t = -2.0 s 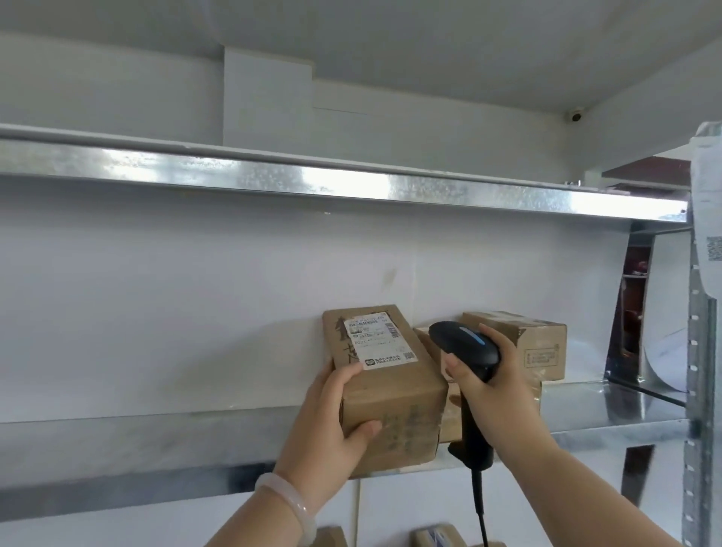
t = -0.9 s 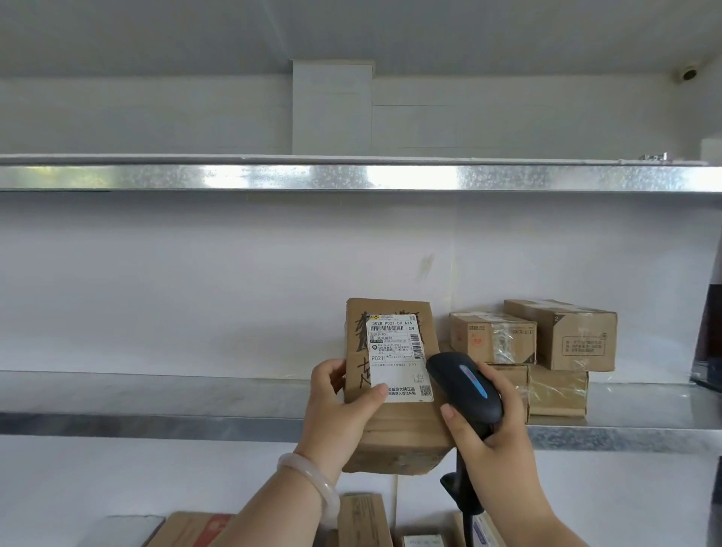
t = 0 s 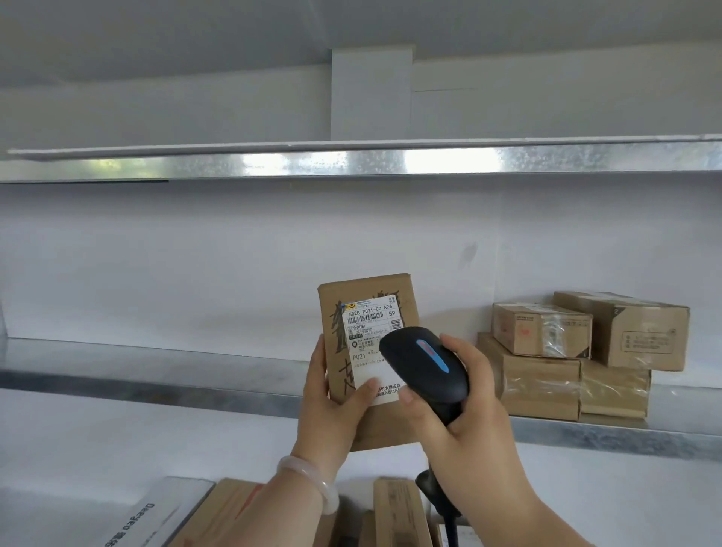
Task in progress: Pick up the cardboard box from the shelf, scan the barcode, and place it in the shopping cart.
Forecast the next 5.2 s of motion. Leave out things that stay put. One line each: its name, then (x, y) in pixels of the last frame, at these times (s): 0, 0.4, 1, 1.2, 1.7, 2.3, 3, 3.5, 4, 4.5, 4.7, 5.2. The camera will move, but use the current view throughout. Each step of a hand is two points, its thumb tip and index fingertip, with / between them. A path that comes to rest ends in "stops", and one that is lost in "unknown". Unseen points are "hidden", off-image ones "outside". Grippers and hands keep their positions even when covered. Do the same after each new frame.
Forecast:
black barcode scanner: (428, 370) (409, 366) (216, 385) (81, 405) outside outside outside outside outside (120, 501) (182, 505) outside
cardboard box with black lettering and white label: (368, 359) (363, 357) (258, 370) (158, 390) outside outside outside outside outside outside hidden hidden
left hand: (377, 381)/(336, 333) (369, 381)/(329, 328) (230, 404)/(194, 338) (97, 427)/(54, 362) outside outside outside outside outside (96, 505)/(113, 448) (154, 503)/(176, 437) (278, 533)/(305, 430)
right hand: (400, 397)/(436, 343) (384, 392)/(415, 339) (180, 429)/(233, 349) (38, 447)/(104, 362) outside outside outside outside outside (98, 525)/(137, 472) (158, 528)/(203, 472) outside/(359, 529)

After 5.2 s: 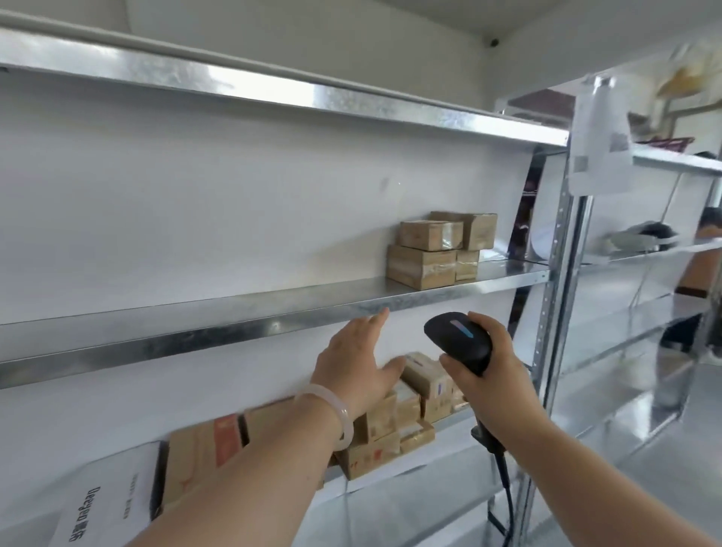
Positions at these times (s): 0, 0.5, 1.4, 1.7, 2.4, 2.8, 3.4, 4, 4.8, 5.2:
black barcode scanner: (461, 342) (532, 272) (491, 226) (485, 209) (485, 214) (484, 221) (475, 224) (460, 229) (444, 256) (446, 255)
small taped cardboard box with red print: (430, 235) (430, 235) (443, 230) (442, 233) (442, 221) (431, 223) (432, 229) (407, 239) (394, 277) (381, 273)
left hand: (405, 350)/(388, 300) (473, 285)/(454, 248) (454, 239)/(437, 216) (448, 226)/(427, 207) (452, 239)/(448, 216) (452, 235)/(431, 213) (447, 241)/(439, 216) (420, 248)/(395, 219) (406, 279)/(382, 255) (400, 280)/(370, 268)
right hand: (444, 357)/(467, 316) (518, 285)/(537, 251) (480, 234)/(495, 211) (477, 215)/(488, 194) (476, 218)/(489, 200) (475, 231)/(487, 207) (468, 230)/(479, 207) (453, 240)/(461, 214) (438, 271)/(447, 241) (437, 265)/(450, 239)

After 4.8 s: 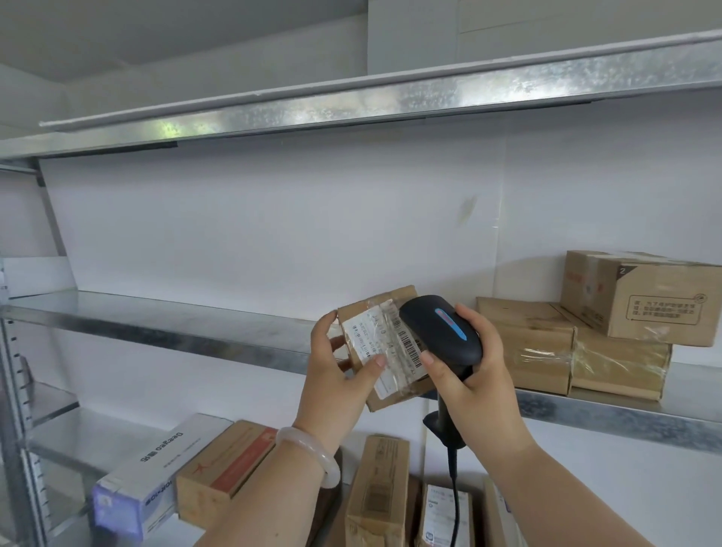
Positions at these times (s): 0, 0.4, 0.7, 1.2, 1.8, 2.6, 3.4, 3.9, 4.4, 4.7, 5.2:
black barcode scanner: (443, 335) (450, 333) (445, 332) (424, 341) (380, 386) (358, 371) outside outside outside outside outside
small taped cardboard box with red print: (384, 346) (372, 334) (387, 345) (366, 364) (340, 352) (298, 361) outside outside outside outside outside
left hand: (383, 355)/(339, 309) (373, 353)/(329, 324) (378, 359)/(347, 341) (375, 385)/(334, 322) (347, 379)/(301, 323) (313, 388)/(270, 339) outside outside outside outside outside
right hand: (422, 358)/(455, 309) (427, 347)/(461, 306) (423, 353)/(456, 306) (405, 364)/(429, 313) (362, 418)/(382, 354) (341, 404)/(359, 344) outside outside outside outside outside

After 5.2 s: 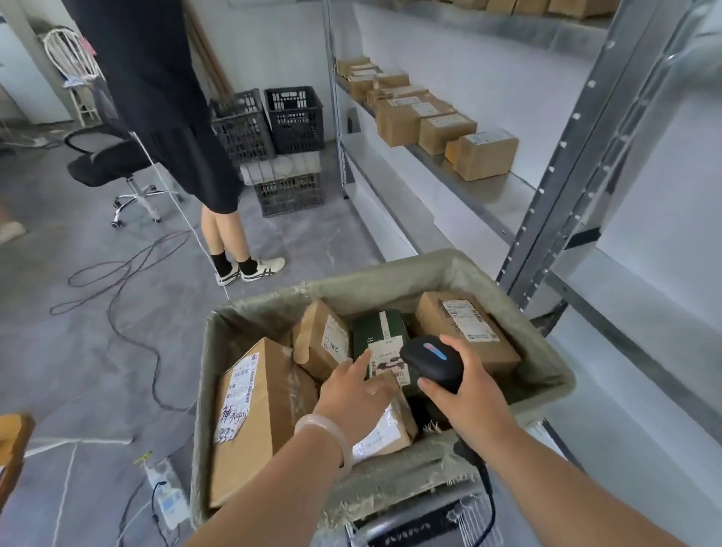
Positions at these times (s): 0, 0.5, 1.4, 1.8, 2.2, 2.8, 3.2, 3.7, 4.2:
black barcode scanner: (433, 363) outside hidden hidden hidden hidden hidden hidden hidden
left hand: (392, 379)/(374, 349) (657, 425)/(630, 371) unknown
right hand: (418, 382)/(439, 335) (677, 466)/outside unknown

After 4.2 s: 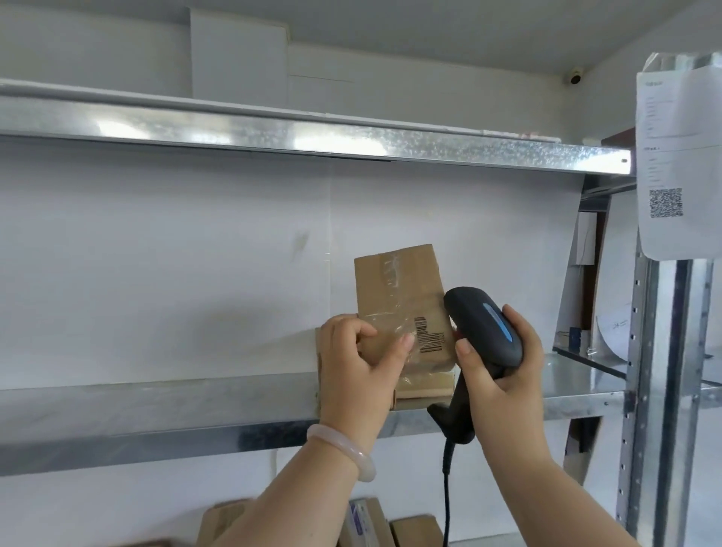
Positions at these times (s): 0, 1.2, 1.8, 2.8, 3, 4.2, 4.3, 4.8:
black barcode scanner: (484, 334) (86, 495) outside outside outside hidden hidden hidden
cardboard box with printed text panel: (403, 309) (32, 482) outside outside outside hidden hidden hidden
left hand: (410, 337)/(379, 329) outside outside outside outside unknown
right hand: (460, 344)/(504, 307) (46, 532)/(107, 449) outside outside outside unknown

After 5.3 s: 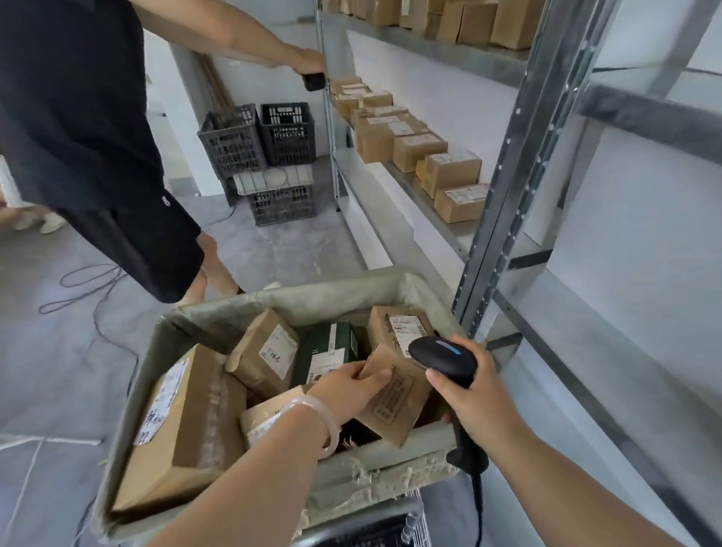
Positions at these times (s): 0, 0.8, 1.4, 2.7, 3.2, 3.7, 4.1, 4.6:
black barcode scanner: (446, 360) (470, 356) (492, 370) (522, 371) outside hidden hidden hidden
cardboard box with printed text panel: (393, 392) (409, 363) (432, 369) (400, 410) (400, 410) hidden hidden hidden
left hand: (387, 365)/(372, 360) (421, 337)/(405, 349) (443, 351)/(432, 354) (471, 365)/(463, 320) outside unknown
right hand: (424, 374)/(450, 334) (447, 358)/(476, 338) (467, 374)/(499, 350) (495, 379)/(539, 349) outside unknown

